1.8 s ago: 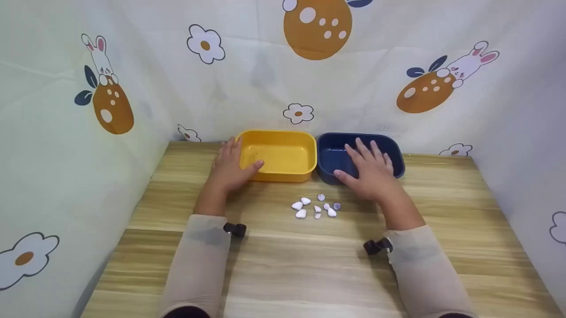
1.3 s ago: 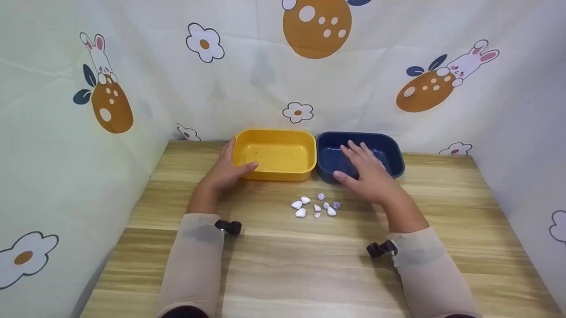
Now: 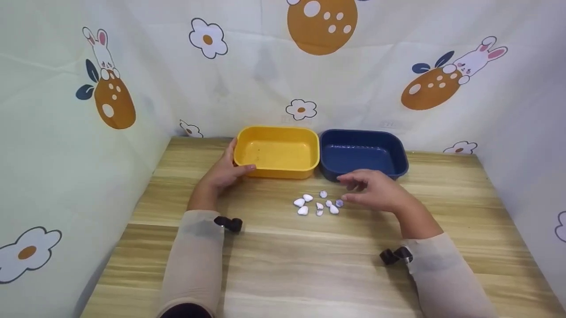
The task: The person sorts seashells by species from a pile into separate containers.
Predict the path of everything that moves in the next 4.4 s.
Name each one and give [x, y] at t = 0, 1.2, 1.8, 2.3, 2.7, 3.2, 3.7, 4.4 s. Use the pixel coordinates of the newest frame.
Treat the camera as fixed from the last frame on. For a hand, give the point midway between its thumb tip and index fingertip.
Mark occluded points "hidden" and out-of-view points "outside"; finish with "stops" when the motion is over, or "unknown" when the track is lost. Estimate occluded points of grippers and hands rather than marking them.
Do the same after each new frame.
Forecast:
round purple-gray seashell: [340, 203] [339, 203] [339, 204] [340, 200] [346, 180] [354, 160] hidden hidden
right hand: [337, 194] [335, 208] [335, 208] [336, 204] [342, 185] [350, 164] [352, 159] [335, 175]

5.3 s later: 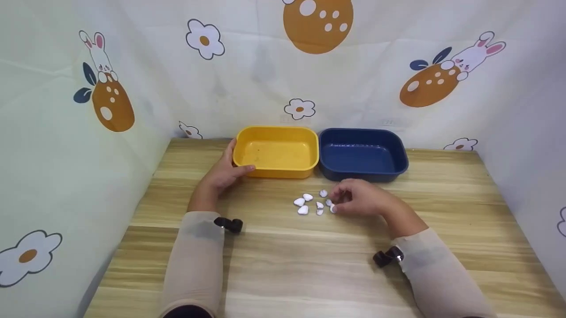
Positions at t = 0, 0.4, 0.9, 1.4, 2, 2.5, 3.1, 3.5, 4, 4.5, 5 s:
large white teardrop seashell: [333, 208] [333, 208] [332, 204] [324, 187] [309, 161] [306, 156] [265, 149] stops
right hand: [329, 208] [330, 213] [328, 210] [321, 192] [306, 166] [302, 160] [302, 160] [299, 167] [312, 181] [320, 192] [324, 204]

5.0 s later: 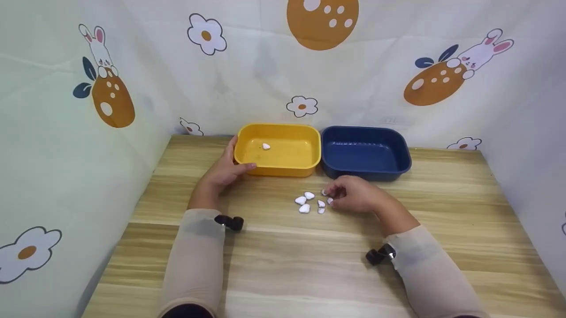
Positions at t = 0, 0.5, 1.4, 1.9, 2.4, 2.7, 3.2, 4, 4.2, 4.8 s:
small round white seashell: [330, 201] [330, 201] [331, 200] [331, 190] [346, 167] [363, 155] [373, 152] [354, 164] [348, 168] [348, 168]
right hand: [326, 203] [327, 206] [328, 205] [328, 196] [343, 172] [358, 160] [367, 155] [345, 166] [334, 174] [320, 192]

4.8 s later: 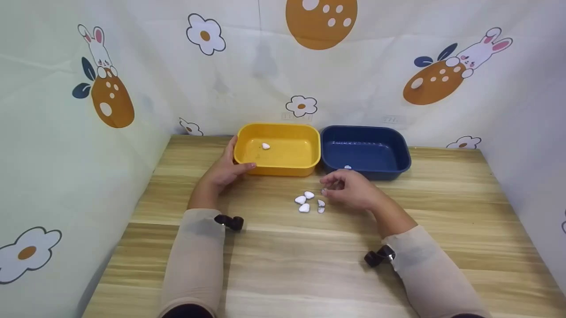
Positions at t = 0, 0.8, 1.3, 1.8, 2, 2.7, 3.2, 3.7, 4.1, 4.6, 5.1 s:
round gray-white seashell: [324, 191] [325, 191] [325, 194] [324, 188] [325, 185] [342, 168] [362, 157] [370, 155] [367, 152] [364, 148] [364, 148]
right hand: [319, 192] [320, 198] [321, 198] [320, 194] [320, 190] [339, 173] [358, 162] [366, 159] [358, 161] [325, 183] [318, 202]

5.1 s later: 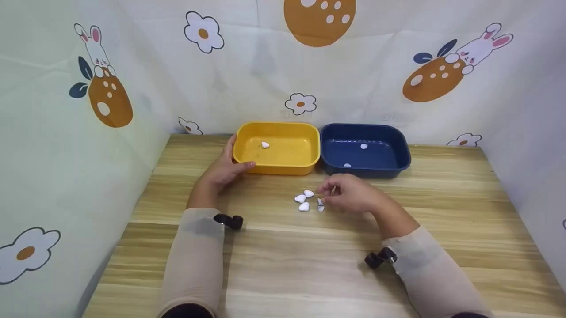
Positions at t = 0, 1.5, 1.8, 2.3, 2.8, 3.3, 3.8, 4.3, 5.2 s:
small pale seashell: [321, 208] [322, 200] [322, 193] [335, 172] [358, 154] hidden hidden hidden hidden
right hand: [317, 201] [317, 206] [319, 199] [331, 177] [354, 157] [354, 157] [336, 167] [322, 182] [316, 205]

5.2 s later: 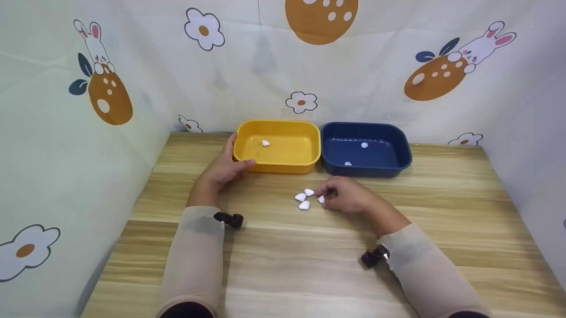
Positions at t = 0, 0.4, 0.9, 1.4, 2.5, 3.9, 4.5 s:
small pointed white seashell: [321, 199] [321, 201] [322, 196] [335, 175] [367, 152] hidden hidden
right hand: [317, 204] [317, 205] [318, 200] [331, 180] [362, 156] [304, 165] [301, 186]

